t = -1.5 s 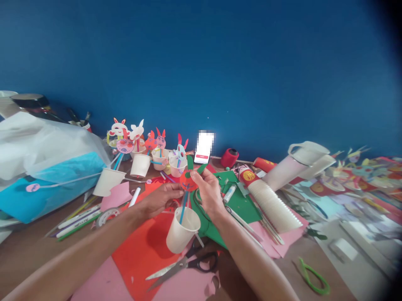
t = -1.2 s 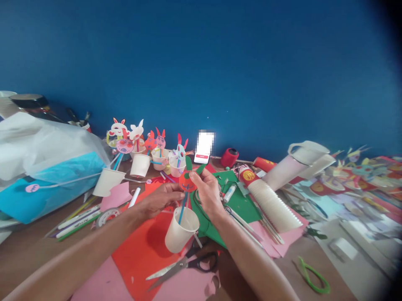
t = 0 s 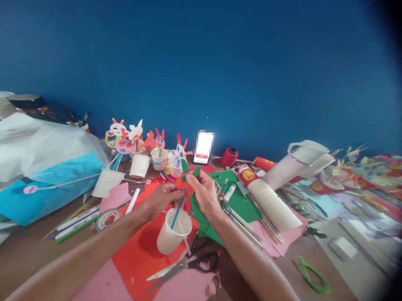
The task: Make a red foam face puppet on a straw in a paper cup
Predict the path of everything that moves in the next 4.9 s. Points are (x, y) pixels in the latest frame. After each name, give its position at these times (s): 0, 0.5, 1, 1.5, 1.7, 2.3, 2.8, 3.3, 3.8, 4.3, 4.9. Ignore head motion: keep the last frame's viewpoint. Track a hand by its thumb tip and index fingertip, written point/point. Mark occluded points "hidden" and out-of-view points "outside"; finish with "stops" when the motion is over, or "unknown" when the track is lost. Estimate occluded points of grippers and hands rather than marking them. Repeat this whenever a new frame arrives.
paper cup puppet with blue straw and red face: (174, 228) (173, 228) (174, 228) (176, 229) (176, 229) (175, 223) (175, 223) (176, 223) (165, 207) (164, 205) (166, 209)
green leaf-shaped ear piece: (185, 166) (185, 167) (184, 166) (184, 167) (184, 167) (185, 162) (184, 162) hidden hidden hidden (190, 175)
green leaf-shaped ear piece: (197, 171) (197, 172) (197, 171) (196, 172) (196, 171) (193, 166) (195, 168) (195, 167) (175, 147) (172, 143) (178, 150)
left hand: (187, 193)/(184, 198) (187, 193)/(185, 199) (187, 193)/(183, 200) (187, 194)/(183, 198) (186, 193)/(185, 197) (185, 188)/(183, 192) (185, 189)/(184, 192) (185, 190)/(186, 191) (168, 173)/(173, 168) (166, 169)/(170, 164) (170, 174)/(175, 171)
right hand: (189, 175)/(188, 176) (189, 175)/(187, 176) (190, 176)/(187, 176) (189, 176)/(187, 177) (189, 176)/(187, 177) (188, 176)/(187, 176) (189, 176)/(187, 174) (192, 174)/(188, 174) (196, 172)/(190, 172) (191, 191)/(191, 191) (193, 177)/(190, 178)

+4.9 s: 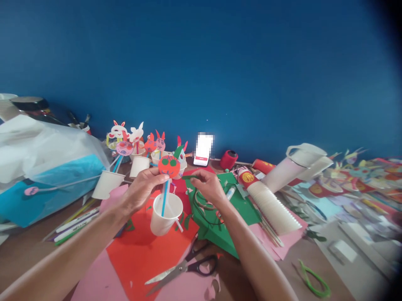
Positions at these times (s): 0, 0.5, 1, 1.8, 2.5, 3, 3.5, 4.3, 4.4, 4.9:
paper cup puppet with blue straw and red face: (166, 212) (167, 223) (165, 236) stops
green leaf-shaped ear piece: (190, 177) (198, 174) (203, 175) (203, 173) (198, 175) (197, 171) (197, 178) (194, 179) stops
green leaf-shaped ear piece: (178, 152) (194, 168) hidden hidden hidden hidden hidden hidden hidden hidden
left hand: (171, 177)/(176, 173) (181, 190)/(186, 185) (186, 203)/(194, 197) (188, 201)/(190, 199) (188, 198)/(190, 200) (188, 197)/(189, 199) (187, 197)/(189, 199) (186, 195)/(188, 197) stops
right hand: (193, 179)/(191, 180) (205, 170)/(200, 171) (207, 172)/(206, 172) (199, 176)/(199, 176) (196, 177)/(195, 182) (197, 176)/(192, 169) (197, 177)/(188, 179) (194, 177)/(196, 184) (193, 179)/(193, 185) (191, 180)/(194, 187)

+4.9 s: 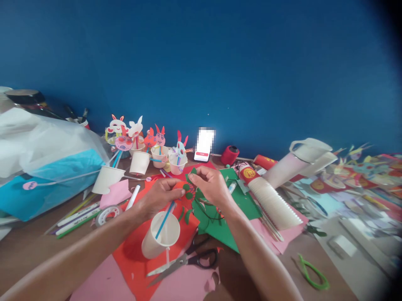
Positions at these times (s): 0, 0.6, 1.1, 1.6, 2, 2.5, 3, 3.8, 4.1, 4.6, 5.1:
paper cup puppet with blue straw and red face: (162, 232) (162, 230) (159, 229) (145, 242) stops
green leaf-shaped ear piece: (191, 175) (189, 174) (193, 170) (205, 162) (206, 161) (195, 168) (178, 182) (171, 181) (165, 178) (160, 167) (161, 171)
white glue stick: (232, 187) (232, 187) (232, 187) (232, 187) (232, 187) (232, 187) (232, 187) (232, 187) (228, 193) (205, 173) (168, 186)
left hand: (187, 191)/(188, 190) (185, 188)/(187, 189) (183, 187)/(183, 190) (168, 176)/(169, 174) (173, 178)/(177, 170) (175, 190)/(178, 192) (178, 191)/(175, 191) (175, 188)/(176, 187) (173, 184)/(171, 183) (170, 169)/(170, 167) (169, 172)/(170, 170)
right hand: (191, 175)/(194, 183) (188, 181)/(192, 186) (192, 174)/(193, 182) (202, 167)/(201, 174) (203, 165)/(201, 172) (194, 172)/(194, 182) (182, 184)/(187, 194) (240, 172)/(244, 178) (230, 183)/(233, 184) (216, 170)/(217, 161) (170, 191)/(176, 184)

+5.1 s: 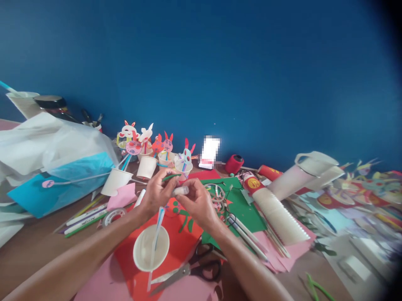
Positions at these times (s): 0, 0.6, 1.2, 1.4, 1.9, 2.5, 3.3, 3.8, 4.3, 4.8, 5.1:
green leaf-shaped ear piece: (170, 176) (167, 173) (162, 171) (163, 173) (161, 162) (176, 180) (176, 180) (177, 181) (177, 181) (178, 182) (179, 185)
white glue stick: (180, 191) (174, 190) (167, 185) (169, 188) (187, 169) (178, 172) (178, 173) (179, 174) (179, 173) (180, 175) (192, 171)
left hand: (177, 178)/(177, 176) (175, 174)/(175, 175) (173, 170)/(170, 170) (172, 172)/(170, 173) (168, 166)/(168, 165) (183, 184)/(184, 183) (183, 184)/(184, 181) (183, 185)/(185, 182) (183, 184)/(187, 180) (185, 186)/(188, 180) (187, 188)/(186, 188)
right hand: (178, 196)/(183, 190) (192, 188)/(190, 183) (182, 192)/(179, 192) (168, 199)/(168, 194) (185, 181)/(187, 181) (182, 185)/(179, 189) (185, 186)/(183, 190) (186, 184)/(184, 191) (190, 182)/(183, 193) (183, 186)/(184, 188) (199, 176)/(196, 182)

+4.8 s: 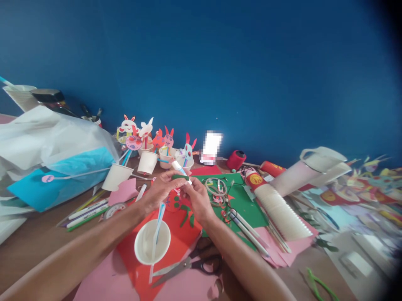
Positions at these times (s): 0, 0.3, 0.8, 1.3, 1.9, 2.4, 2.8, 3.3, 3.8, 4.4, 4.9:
green leaf-shaped ear piece: (178, 177) (180, 180) (172, 168) (172, 171) (173, 173) (176, 170) (175, 171) (177, 173) (177, 171) (179, 171) (177, 174)
white glue stick: (180, 170) (193, 166) (191, 174) (190, 176) (192, 177) (196, 174) (191, 178) (191, 177) (192, 177) (199, 174) (191, 178)
left hand: (186, 181)/(189, 175) (188, 183)/(186, 184) (176, 171)/(178, 172) (177, 174)/(178, 174) (178, 175)/(182, 174) (176, 171)/(178, 171) (180, 173)/(182, 171) (180, 176)/(184, 174) (180, 172)/(183, 170) stops
right hand: (184, 182)/(185, 183) (201, 172)/(197, 177) (197, 180)/(193, 171) (196, 182)/(191, 173) (196, 183)/(191, 175) (200, 180)/(197, 173) (194, 183)/(191, 175) (194, 183)/(191, 174) (196, 183)/(192, 175) (201, 178)/(199, 171) (194, 184)/(191, 177)

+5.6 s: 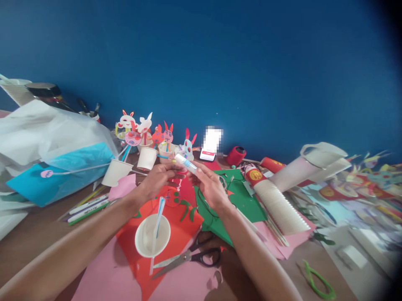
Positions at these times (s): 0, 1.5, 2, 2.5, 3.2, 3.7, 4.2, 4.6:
green leaf-shaped ear piece: hidden hidden hidden hidden hidden (176, 180) (175, 181) (177, 171)
white glue stick: (186, 163) (178, 169) (178, 170) (178, 170) (200, 182) (194, 200) stops
left hand: (180, 173)/(183, 169) (181, 169)/(188, 165) (181, 169)/(188, 165) (181, 169)/(188, 166) (174, 170)/(179, 169) (177, 182)/(187, 167) (180, 189)/(190, 173) (181, 175)/(182, 175)
right hand: (198, 169)/(190, 164) (192, 172)/(182, 186) (191, 172)/(183, 186) (189, 174)/(185, 189) (206, 187)/(210, 189) (196, 179)/(194, 183) (183, 184)/(182, 188) (188, 175)/(184, 178)

